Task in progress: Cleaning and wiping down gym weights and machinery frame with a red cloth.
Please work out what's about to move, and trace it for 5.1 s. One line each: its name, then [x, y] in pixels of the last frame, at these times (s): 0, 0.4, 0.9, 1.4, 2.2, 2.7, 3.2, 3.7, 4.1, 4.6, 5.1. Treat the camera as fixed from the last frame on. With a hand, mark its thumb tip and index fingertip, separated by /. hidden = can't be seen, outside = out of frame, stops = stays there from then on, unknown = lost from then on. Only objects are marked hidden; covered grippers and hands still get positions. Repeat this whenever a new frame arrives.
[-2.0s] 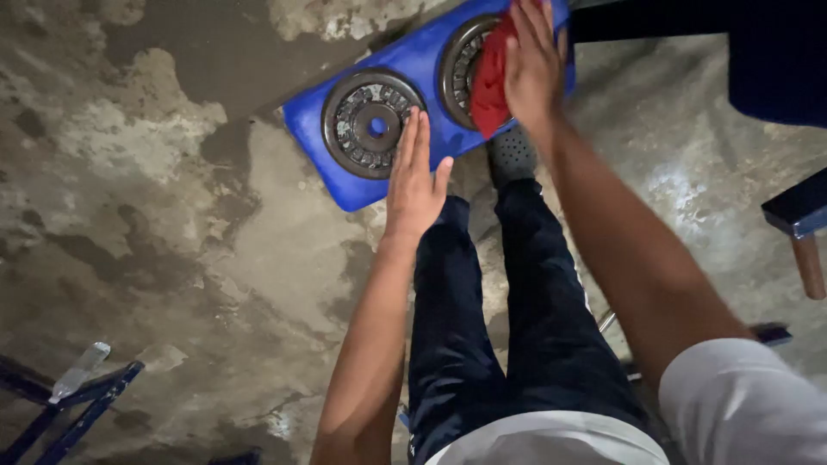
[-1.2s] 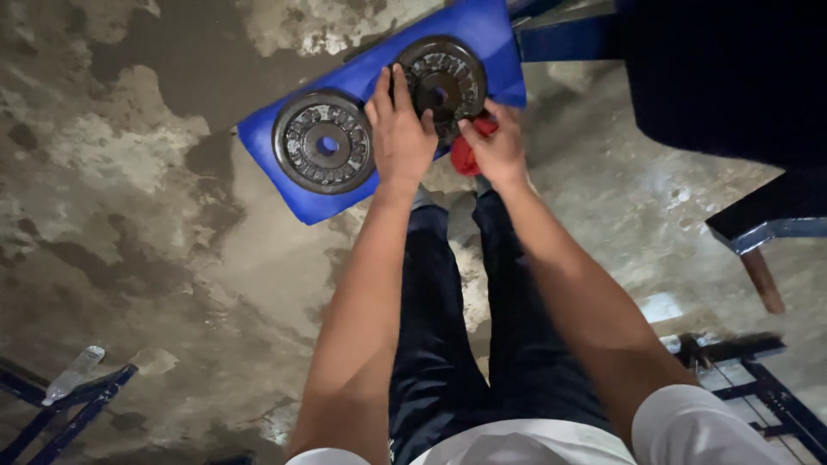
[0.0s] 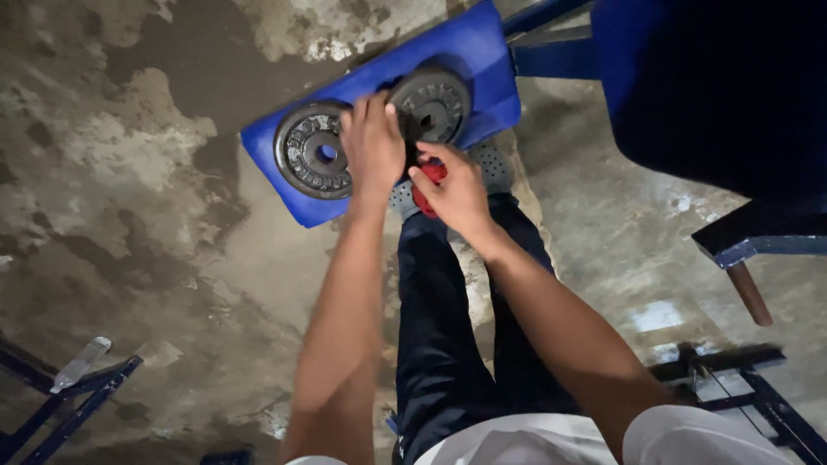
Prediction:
red cloth: [429, 183] [471, 157] [422, 75] [420, 86] [416, 144] [428, 149] [445, 150] [420, 153] [451, 117] [454, 97] [387, 94]
left hand: [392, 107]/[385, 92] [396, 109]/[366, 62] [410, 153]/[365, 85] [407, 156]/[366, 87] [402, 153]/[365, 86] [406, 152]/[366, 87] [407, 151]/[367, 86] [403, 151]/[367, 85] [406, 150]/[364, 86] [407, 148]/[365, 85] [405, 155]/[354, 101]
right hand: [412, 171]/[421, 144] [488, 124]/[488, 116] [421, 97]/[439, 54] [423, 119]/[399, 92] [414, 157]/[402, 135] [422, 157]/[420, 134] [444, 153]/[439, 137] [415, 157]/[411, 141] [445, 124]/[446, 110] [450, 101]/[452, 87] [366, 100]/[353, 83]

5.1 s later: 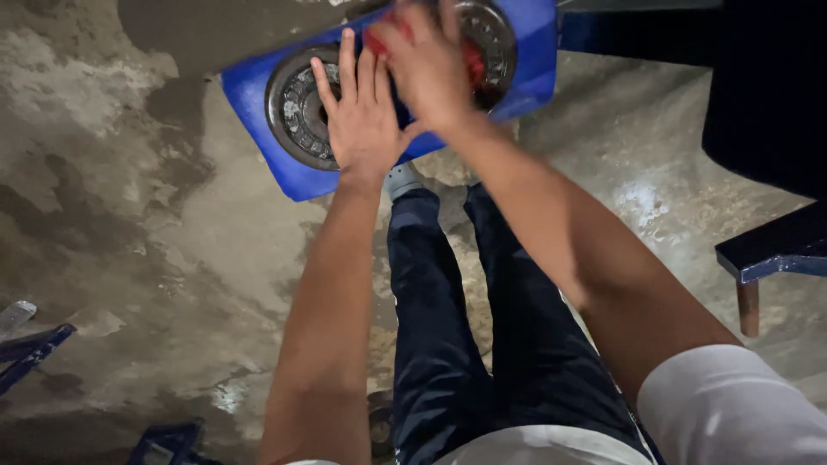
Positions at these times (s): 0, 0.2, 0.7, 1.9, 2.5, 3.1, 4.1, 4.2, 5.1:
red cloth: [420, 46] [429, 5] [439, 70] hidden [439, 38] [483, 104] [384, 155] [411, 168] [716, 297]
left hand: [430, 126]/[375, 50] [432, 125]/[373, 35] [426, 125]/[367, 33] [417, 124]/[385, 37] [415, 124]/[388, 39] [417, 123]/[389, 41] [384, 183]/[373, 137] [404, 217]/[393, 177] unknown
right hand: [391, 51]/[380, 26] [431, 15]/outside [415, 77]/[403, 53] unknown

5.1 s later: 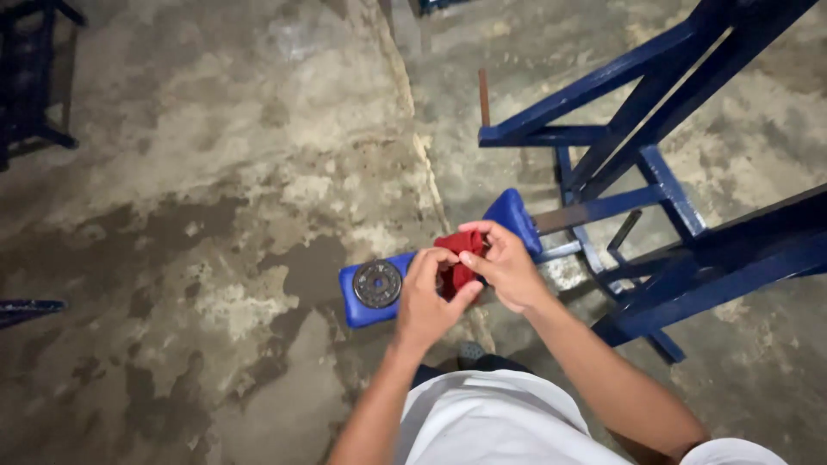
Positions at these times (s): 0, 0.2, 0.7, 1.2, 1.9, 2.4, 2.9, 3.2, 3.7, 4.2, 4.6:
red cloth: [460, 257] [464, 250] [458, 263] [440, 276] [482, 272] [512, 222] stops
left hand: [471, 279]/[451, 258] [475, 269]/[456, 253] [411, 246]/[415, 239] [391, 242]/[394, 233] [458, 199]/[463, 197] [536, 142]/[545, 108] [435, 232]/[431, 217] [424, 266]/[413, 253] [424, 263]/[404, 246] [423, 272]/[416, 261] [419, 277]/[423, 254]
right hand: [463, 256]/[463, 227] [477, 254]/[469, 230] [479, 231]/[467, 220] [454, 278]/[455, 266] [531, 297]/[531, 286] [600, 213]/[618, 190] [467, 247]/[464, 241] [449, 280]/[449, 274] [436, 273]/[447, 269] [444, 285]/[446, 283] [443, 297]/[451, 291]

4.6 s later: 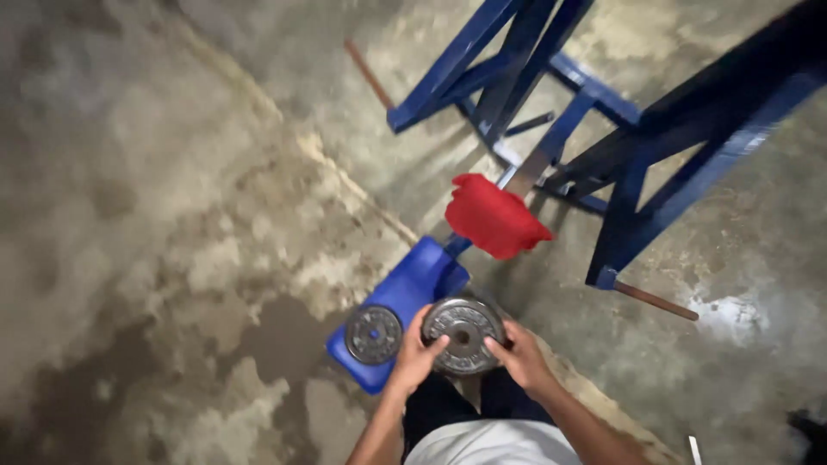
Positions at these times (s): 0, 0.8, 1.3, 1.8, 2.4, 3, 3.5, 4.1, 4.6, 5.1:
small black weight plate: [463, 336] outside outside outside outside outside outside outside outside outside
left hand: [448, 336]/[432, 304] outside outside outside outside outside outside outside outside outside
right hand: [486, 342]/[485, 327] outside outside outside outside outside outside outside outside outside

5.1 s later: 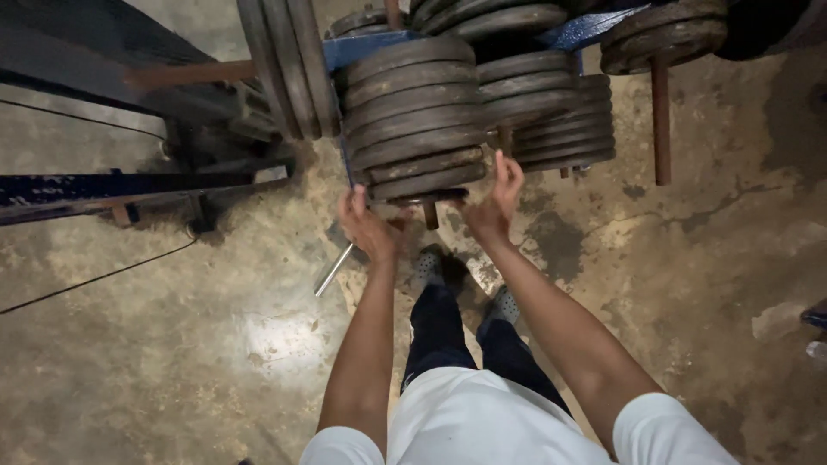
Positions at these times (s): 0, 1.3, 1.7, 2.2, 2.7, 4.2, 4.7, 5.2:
left hand: [404, 209]/[368, 191] outside outside outside outside outside outside outside
right hand: [462, 194]/[498, 152] outside outside outside outside outside outside outside

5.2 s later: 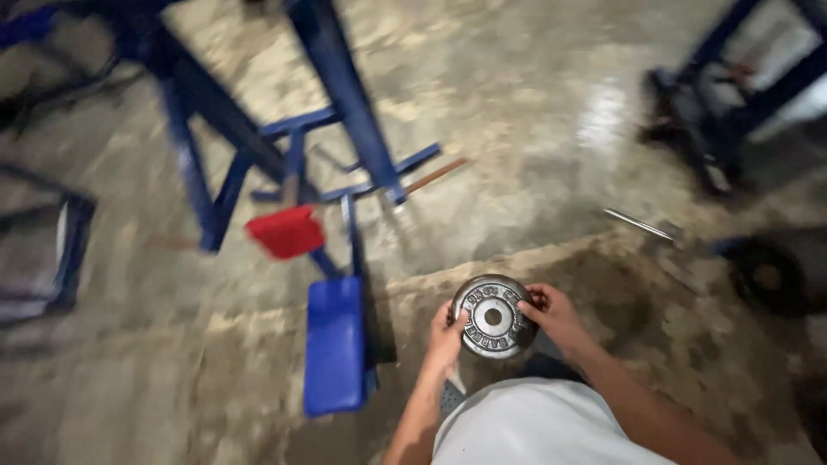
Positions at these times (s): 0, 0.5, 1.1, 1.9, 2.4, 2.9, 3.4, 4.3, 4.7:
small black weight plate: [494, 316] [739, 291] outside outside outside outside outside hidden hidden
left hand: [463, 310]/[465, 300] [709, 275]/[704, 262] outside outside outside outside outside [746, 249]/[729, 233] [587, 321]/[569, 309]
right hand: [520, 306]/[520, 294] [772, 304]/[781, 296] outside outside outside outside outside outside [640, 288]/[638, 283]

